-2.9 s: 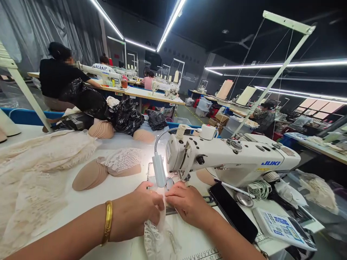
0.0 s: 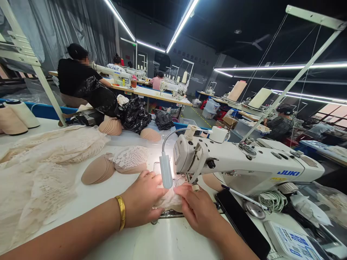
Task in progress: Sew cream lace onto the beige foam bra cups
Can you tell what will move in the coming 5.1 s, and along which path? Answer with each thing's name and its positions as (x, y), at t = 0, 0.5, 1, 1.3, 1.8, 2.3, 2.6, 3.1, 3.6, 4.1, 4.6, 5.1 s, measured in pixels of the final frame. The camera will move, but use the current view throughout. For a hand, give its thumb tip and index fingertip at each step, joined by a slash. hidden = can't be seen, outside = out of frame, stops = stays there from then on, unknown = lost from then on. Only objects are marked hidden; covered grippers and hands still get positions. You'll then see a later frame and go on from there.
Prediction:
lace-covered beige bra cup: (170, 195) (170, 201) (170, 199) (169, 195) (170, 196) (170, 196) (169, 195) (167, 192) (162, 180) (153, 165) (152, 176) (155, 173)
lace-covered beige bra cup: (131, 157) (131, 157) (131, 157) (131, 157) (131, 157) (131, 157) (131, 157) (131, 157) (131, 157) (126, 148) (122, 233) hidden
left hand: (161, 207)/(162, 200) (152, 210)/(162, 215) (156, 195)/(161, 204) (152, 195)/(157, 204) (153, 196)/(159, 203) (154, 196)/(161, 203) (154, 197)/(162, 202) (156, 208)/(161, 211) (158, 182)/(159, 190) (147, 159)/(141, 168) (140, 195)/(142, 203) (154, 198)/(161, 206)
right hand: (185, 201)/(174, 193) (185, 200)/(176, 203) (184, 196)/(171, 193) (185, 196)/(172, 185) (187, 196)/(174, 185) (189, 189)/(181, 185) (189, 190)/(181, 185) (185, 203)/(174, 206) (183, 198)/(172, 194) (182, 198)/(171, 194) (179, 200)/(168, 201) (180, 201)/(171, 202)

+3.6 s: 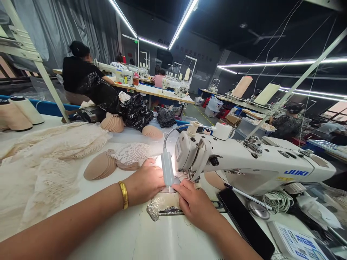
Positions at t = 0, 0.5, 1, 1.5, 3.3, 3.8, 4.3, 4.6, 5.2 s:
lace-covered beige bra cup: (163, 177) (154, 162) (153, 173) (156, 170) hidden hidden hidden hidden hidden
lace-covered beige bra cup: (132, 154) (127, 144) (122, 229) hidden hidden hidden hidden hidden hidden
cream lace piece: hidden hidden hidden hidden hidden (60, 157) (103, 197) (132, 224) (161, 219)
black thread snips: (218, 206) (218, 206) (218, 206) (218, 206) hidden hidden (193, 211) outside (182, 220)
left hand: (159, 179)/(160, 187) (148, 155)/(142, 165) (141, 192)/(142, 200) (155, 195)/(162, 203) outside (36, 143)/(23, 150) unknown
right hand: (184, 196)/(173, 191) (183, 195)/(172, 192) (180, 198)/(169, 198) (181, 199)/(172, 200) (156, 258)/(146, 248) outside (197, 212)/(190, 214) outside (190, 227)/(190, 231)

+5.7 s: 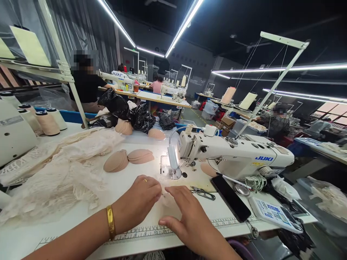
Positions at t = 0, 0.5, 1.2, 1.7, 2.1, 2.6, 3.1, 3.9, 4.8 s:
cream lace piece: (165, 201) (159, 209) (155, 210) (144, 207) (144, 207) (144, 207) (151, 167) (166, 180) (165, 177)
beige foam bra cup: hidden hidden hidden (117, 161) (120, 159) (153, 193) (155, 174) (168, 182) (169, 181)
left hand: (155, 192)/(156, 201) (152, 187)/(142, 195) (149, 228)/(150, 228) (119, 160)/(119, 163) (122, 152)/(121, 153) (155, 188)/(154, 183) (145, 178)/(145, 187) (163, 183)/(161, 189) (167, 182)/(170, 185)
right hand: (165, 208)/(166, 190) (171, 180)/(173, 188) (170, 196)/(166, 202) (167, 187)/(167, 185) (165, 184)/(165, 181) (164, 185)/(166, 180) (171, 182)/(163, 184) (180, 183)/(171, 186) (179, 186)/(172, 190)

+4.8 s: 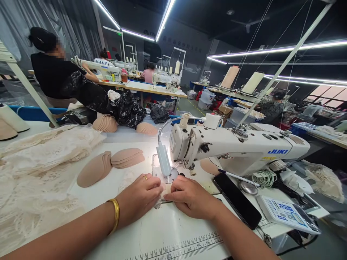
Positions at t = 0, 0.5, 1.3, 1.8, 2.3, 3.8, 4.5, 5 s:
cream lace piece: (155, 188) (155, 177) stops
beige foam bra cup: (162, 190) (167, 182) stops
left hand: (159, 192)/(163, 195) (165, 182)/(168, 186) (165, 179)/(165, 184) stops
right hand: (175, 195)/(165, 201) (178, 187)/(169, 184) (178, 184)/(170, 182) (177, 185)/(171, 185) (180, 186)/(175, 189) (179, 186)/(171, 185) stops

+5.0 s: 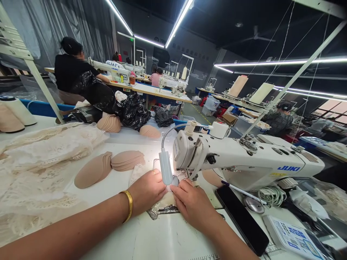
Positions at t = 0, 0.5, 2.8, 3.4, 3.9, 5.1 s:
cream lace piece: (155, 185) (153, 185) outside (161, 240) (168, 233) (171, 214)
beige foam bra cup: (167, 190) (161, 186) outside (164, 208) (167, 202) (169, 197)

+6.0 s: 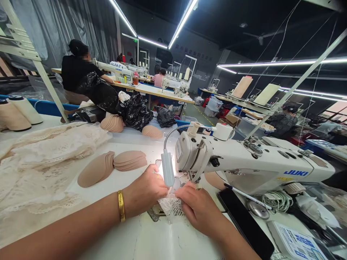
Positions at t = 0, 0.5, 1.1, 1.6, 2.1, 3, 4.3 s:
cream lace piece: (171, 206) (175, 199) (166, 194) (171, 195) (172, 192) (166, 184) (161, 169)
beige foam bra cup: (170, 196) (172, 193) (166, 196) (171, 196) (172, 194) (168, 188) (164, 176)
right hand: (187, 200)/(176, 201) (190, 189)/(181, 186) (181, 202)/(168, 196) (187, 194)/(173, 190) (187, 193)/(174, 180) (188, 185)/(182, 183) (184, 195)/(175, 196)

